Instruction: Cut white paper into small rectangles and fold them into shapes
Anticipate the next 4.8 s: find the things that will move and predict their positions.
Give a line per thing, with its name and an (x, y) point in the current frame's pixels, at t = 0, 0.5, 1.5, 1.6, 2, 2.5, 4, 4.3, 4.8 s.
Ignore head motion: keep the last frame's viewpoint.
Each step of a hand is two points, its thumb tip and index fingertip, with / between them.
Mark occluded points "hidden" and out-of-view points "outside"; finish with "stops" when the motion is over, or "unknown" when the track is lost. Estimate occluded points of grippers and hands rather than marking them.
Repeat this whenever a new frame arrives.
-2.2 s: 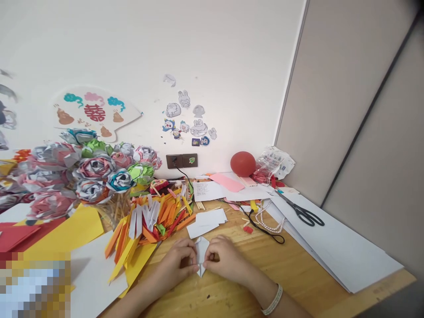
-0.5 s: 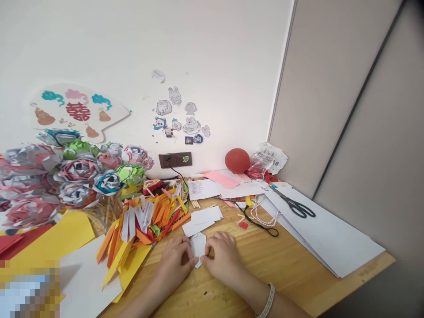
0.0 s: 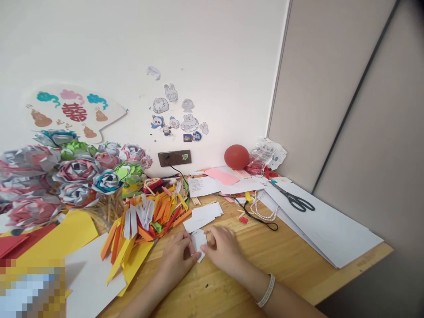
left hand: (197, 252)/(193, 257) (187, 240)/(184, 239) (190, 251)/(197, 243) (191, 251)/(200, 247) (192, 252)/(199, 252) (191, 246)/(192, 254) (190, 247)/(192, 240) (189, 245)/(191, 250) (189, 246)/(189, 252)
right hand: (205, 248)/(204, 237) (198, 262)/(202, 239) (213, 251)/(209, 236) (214, 249)/(212, 240) (212, 256)/(214, 248) (213, 248)/(214, 248) (215, 246)/(214, 237) (214, 244)/(213, 239) (213, 243)/(212, 245)

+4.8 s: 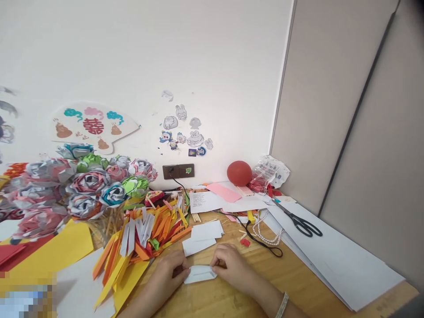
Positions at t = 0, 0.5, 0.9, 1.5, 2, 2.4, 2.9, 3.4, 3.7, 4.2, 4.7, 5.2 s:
white paper folded into a narrow strip: (200, 274) (199, 281) (199, 282) (199, 283) (203, 283) (199, 284) (198, 280) (201, 286) (199, 277) (199, 280) (202, 275) (136, 224)
left hand: (187, 269)/(186, 276) (189, 274)/(193, 280) (186, 282)/(196, 286) (182, 285)/(199, 286) (194, 288)/(195, 291) (196, 284)/(192, 292) (187, 273)/(187, 278) (194, 285)/(190, 292) (193, 279)/(188, 289) (193, 278)/(185, 293) (190, 272)/(183, 290) (133, 233)/(134, 229)
right hand: (213, 267)/(211, 270) (209, 270)/(203, 272) (207, 275)/(205, 273) (211, 277)/(212, 274) (205, 288)/(210, 274) (203, 290)/(208, 286) (204, 276)/(209, 271) (199, 292)/(207, 278) (203, 278)/(212, 276) (205, 279)/(207, 279) (212, 271)/(207, 277) (220, 262)/(214, 253)

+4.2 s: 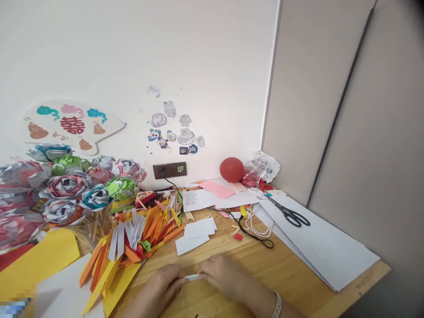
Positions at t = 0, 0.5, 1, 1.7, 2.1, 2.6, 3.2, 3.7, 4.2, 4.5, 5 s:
white paper folded into a narrow strip: (192, 277) (194, 272) (124, 227) (118, 234) stops
white paper rectangle folded with pointed ends: (191, 244) (191, 244) (191, 244) (192, 244) (193, 252) (192, 248) (198, 277) (193, 281) (192, 276) (193, 272) (194, 270)
left hand: (186, 276)/(178, 292) (183, 271)/(176, 289) (122, 237)/(123, 232) (179, 270)/(189, 258) (181, 268)/(187, 261) (170, 261)/(182, 256) (179, 268)/(190, 262) (183, 267)/(190, 267) (183, 262)/(186, 268) (184, 261)/(188, 261) (184, 261)/(184, 256)
right hand: (199, 276)/(201, 276) (205, 267)/(200, 273) (214, 258)/(207, 250) (211, 253)/(204, 239) (210, 252)/(203, 247) (207, 254)/(202, 239) (206, 260)/(204, 263) (197, 292)/(192, 266) (192, 297)/(190, 263) (198, 280)/(196, 270) (197, 276)/(193, 271)

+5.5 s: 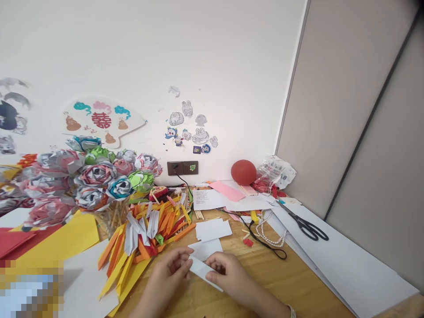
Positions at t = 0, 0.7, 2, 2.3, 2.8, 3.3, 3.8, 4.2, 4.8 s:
white paper rectangle folded with pointed ends: (203, 270) (206, 275) (213, 286) (213, 279) (206, 264) (201, 259) (203, 278) (200, 276) (204, 279)
left hand: (195, 259)/(194, 254) (200, 265)/(198, 258) (209, 271)/(196, 289) (202, 268)/(192, 287) (193, 256)/(184, 275) (189, 248)/(182, 269) (196, 277)/(208, 272) (191, 278)/(197, 292) (199, 293)/(203, 303)
right hand: (207, 278)/(205, 275) (205, 276)/(203, 278) (204, 289)/(213, 292) (210, 287)/(213, 291) (215, 275)/(211, 273) (214, 259)/(211, 248) (210, 275)/(205, 275) (213, 278)/(204, 283) (209, 301)/(210, 299)

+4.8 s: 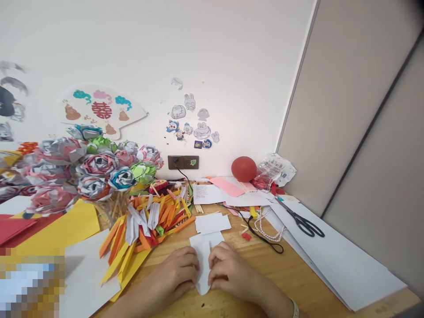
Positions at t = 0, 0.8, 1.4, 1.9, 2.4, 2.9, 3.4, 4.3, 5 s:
white paper rectangle folded with pointed ends: (203, 269) (204, 269) (203, 266) (202, 266) (202, 266) (210, 253) (213, 255) (203, 267) (204, 264)
left hand: (198, 282)/(202, 291) (202, 276)/(200, 284) (201, 272)/(198, 280) (197, 275)/(201, 258) (200, 275)/(200, 256) (203, 298)/(216, 280) (200, 293)/(212, 282) (199, 276)/(200, 284) (198, 274)/(199, 286)
right hand: (207, 290)/(208, 288) (204, 281)/(206, 278) (209, 275)/(209, 276) (207, 279)/(209, 271) (207, 277)/(208, 268) (213, 264)/(214, 259) (228, 248)/(215, 242) (215, 265)/(205, 272) (206, 277)/(207, 275)

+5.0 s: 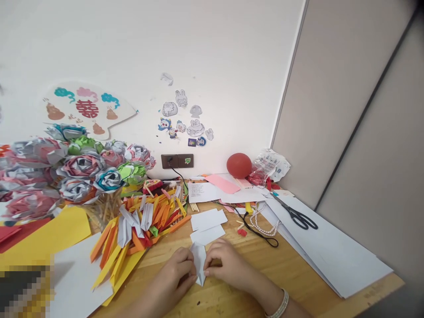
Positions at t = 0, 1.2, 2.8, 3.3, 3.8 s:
white paper rectangle folded with pointed ends: (199, 262) (198, 264) (199, 253) stops
left hand: (193, 273)/(195, 285) (197, 272)/(194, 270) (189, 257)/(190, 263) (189, 254)/(186, 262) (188, 254)/(184, 262)
right hand: (201, 276)/(203, 273) (207, 269)/(206, 263) (209, 260)/(211, 262) (208, 254)/(211, 257) (202, 261)/(198, 261)

